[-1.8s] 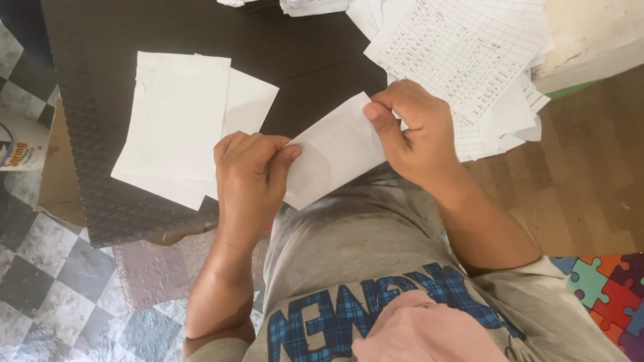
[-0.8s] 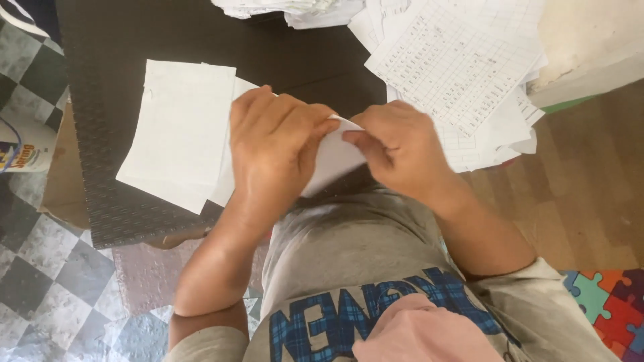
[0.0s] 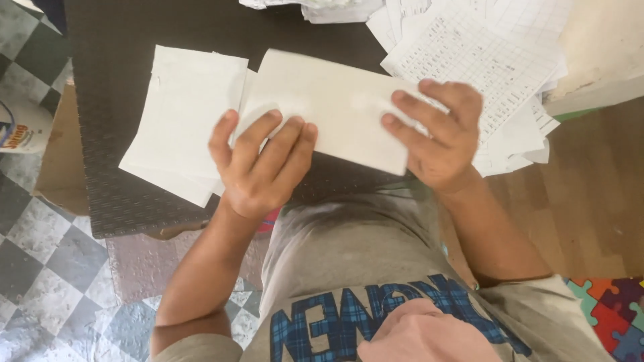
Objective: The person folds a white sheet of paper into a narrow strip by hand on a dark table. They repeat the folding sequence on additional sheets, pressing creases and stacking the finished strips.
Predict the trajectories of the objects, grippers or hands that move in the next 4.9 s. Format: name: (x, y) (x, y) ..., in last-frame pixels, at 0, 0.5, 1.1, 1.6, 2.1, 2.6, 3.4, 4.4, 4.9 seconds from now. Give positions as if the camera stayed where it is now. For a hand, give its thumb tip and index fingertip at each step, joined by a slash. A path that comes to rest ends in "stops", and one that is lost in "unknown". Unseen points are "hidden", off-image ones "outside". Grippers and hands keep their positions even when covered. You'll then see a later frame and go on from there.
folded white paper sheet: (330, 111) (328, 141) (326, 134) (323, 131) (326, 131) stops
left hand: (312, 128)/(313, 134) (334, 176)/(328, 161) (332, 155)/(322, 164) (340, 138)/(332, 150) (336, 128)/(327, 141) (336, 132)/(326, 142) (337, 131)/(325, 138) (331, 125)/(324, 137) (332, 127)/(323, 139)
right hand: (391, 132)/(380, 121) (368, 164)/(366, 161) (370, 146)/(378, 148) (370, 148)/(379, 143) (369, 133)/(383, 139) (370, 133)/(382, 140) (372, 135)/(378, 137) (358, 140)/(350, 128) (355, 143)/(348, 130)

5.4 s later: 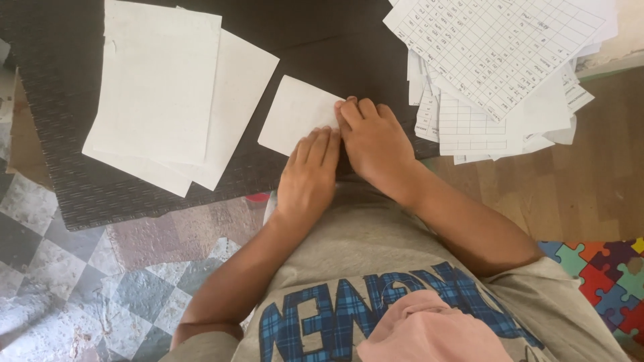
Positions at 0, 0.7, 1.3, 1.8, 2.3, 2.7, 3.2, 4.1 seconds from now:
folded white paper sheet: (307, 113) (314, 116) (310, 114) (304, 109) (321, 123) (328, 120) (317, 104) (325, 121)
left hand: (336, 152)/(339, 131) (352, 172)/(335, 136) (333, 171)/(315, 144) (321, 155)/(312, 144) (321, 109)/(318, 82) (307, 114)/(324, 106) (314, 149)/(314, 130) (320, 107)/(326, 79)
right hand: (347, 133)/(342, 113) (389, 155)/(369, 119) (365, 162)/(357, 116) (321, 143)/(317, 104) (354, 114)/(333, 112) (349, 138)/(336, 125) (336, 131)/(341, 124) (351, 113)/(345, 98)

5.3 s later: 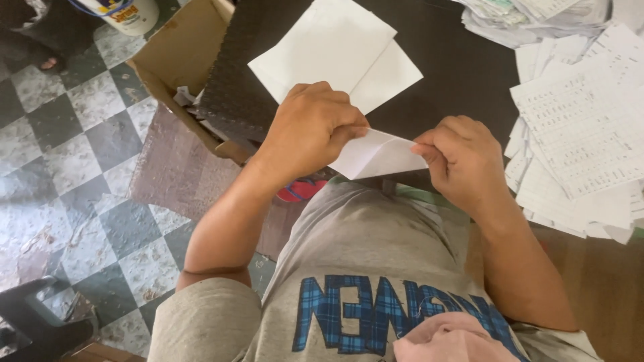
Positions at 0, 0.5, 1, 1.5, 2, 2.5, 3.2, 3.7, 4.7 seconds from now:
folded white paper sheet: (372, 156) (433, 130) (430, 108) (420, 109) (415, 113) (414, 113) (415, 116) (409, 124) (415, 123)
left hand: (351, 121)/(354, 125) (418, 171)/(441, 162) (425, 133)/(425, 132) (412, 137)/(410, 137) (427, 164)/(430, 135) (429, 170)/(431, 136) (435, 185)/(440, 137) (399, 179)/(418, 141) (437, 142)/(436, 141)
right hand: (419, 140)/(429, 146) (472, 146)/(471, 154) (463, 116)/(464, 111) (445, 140)/(447, 141) (447, 119)/(447, 112) (446, 118)/(444, 116) (463, 144)/(464, 141) (464, 145)/(462, 154) (467, 145)/(466, 155)

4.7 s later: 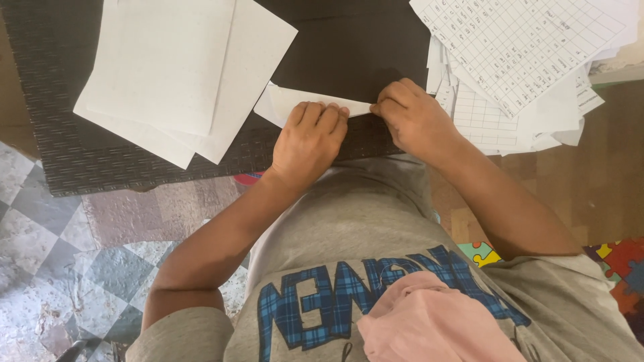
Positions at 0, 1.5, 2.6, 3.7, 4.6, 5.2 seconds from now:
folded white paper sheet: (307, 102) (313, 101) (316, 112) (337, 114) (329, 123) (245, 45)
left hand: (341, 116)/(339, 115) (334, 126)/(341, 114) (287, 100)/(303, 87) (322, 106)/(315, 108) (319, 119)/(309, 127) (329, 94)/(327, 81)
right hand: (377, 104)/(381, 114) (391, 115)/(387, 113) (334, 175)/(336, 112) (358, 121)/(352, 91) (348, 99)/(360, 104) (331, 91)/(325, 105)

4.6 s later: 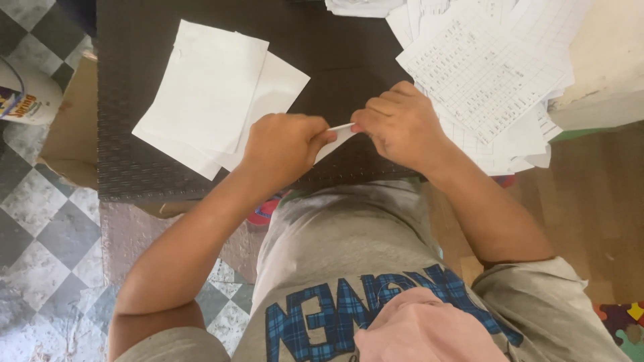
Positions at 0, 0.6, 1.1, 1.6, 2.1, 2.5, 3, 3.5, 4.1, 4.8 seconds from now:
folded white paper sheet: (334, 137) (276, 77) (310, 112) (217, 162) hidden hidden hidden hidden hidden hidden
white paper sheet: (209, 87) (209, 87) (209, 87) (209, 87) (209, 87) (209, 87) (199, 88) (208, 85) (297, 155) (333, 120)
left hand: (326, 133)/(318, 141) (334, 112)/(333, 104) (92, 92)/(101, 89) (251, 161)/(255, 155) unknown
right hand: (348, 118)/(358, 123) (335, 108)/(331, 120) (354, 143)/(352, 156) (283, 183)/(292, 184) (300, 198)/(305, 204) (311, 188)/(318, 197) (306, 197)/(307, 193) (318, 185)/(318, 181) (373, 128)/(383, 134) (419, 200)/(363, 178)

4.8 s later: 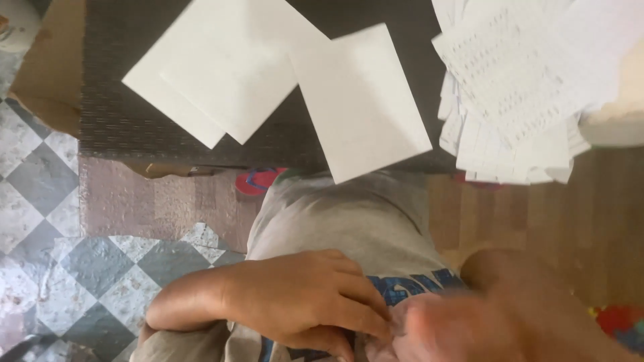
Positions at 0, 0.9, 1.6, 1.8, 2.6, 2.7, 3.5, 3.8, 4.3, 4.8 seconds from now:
white paper sheet: (360, 103) (360, 103) (358, 97) (359, 100) (329, 108) (323, 104) (337, 118) stops
left hand: (354, 359)/(389, 344) (351, 335)/(384, 312) (309, 171)/(338, 148) (325, 166)/(341, 150) (284, 136)/(273, 120) (304, 137)/(256, 87) (338, 168)/(327, 127) (343, 178)/(353, 136) (337, 182)/(350, 135) (335, 180)/(350, 135)
right hand: (442, 206)/(390, 176) (385, 329)/(394, 324) (413, 247)/(408, 242) (427, 219)/(423, 200) (380, 123)/(382, 97) (375, 116)/(385, 80) (376, 129)/(391, 89) (379, 124)/(395, 84) (377, 120)/(391, 88) (377, 120)/(385, 106)

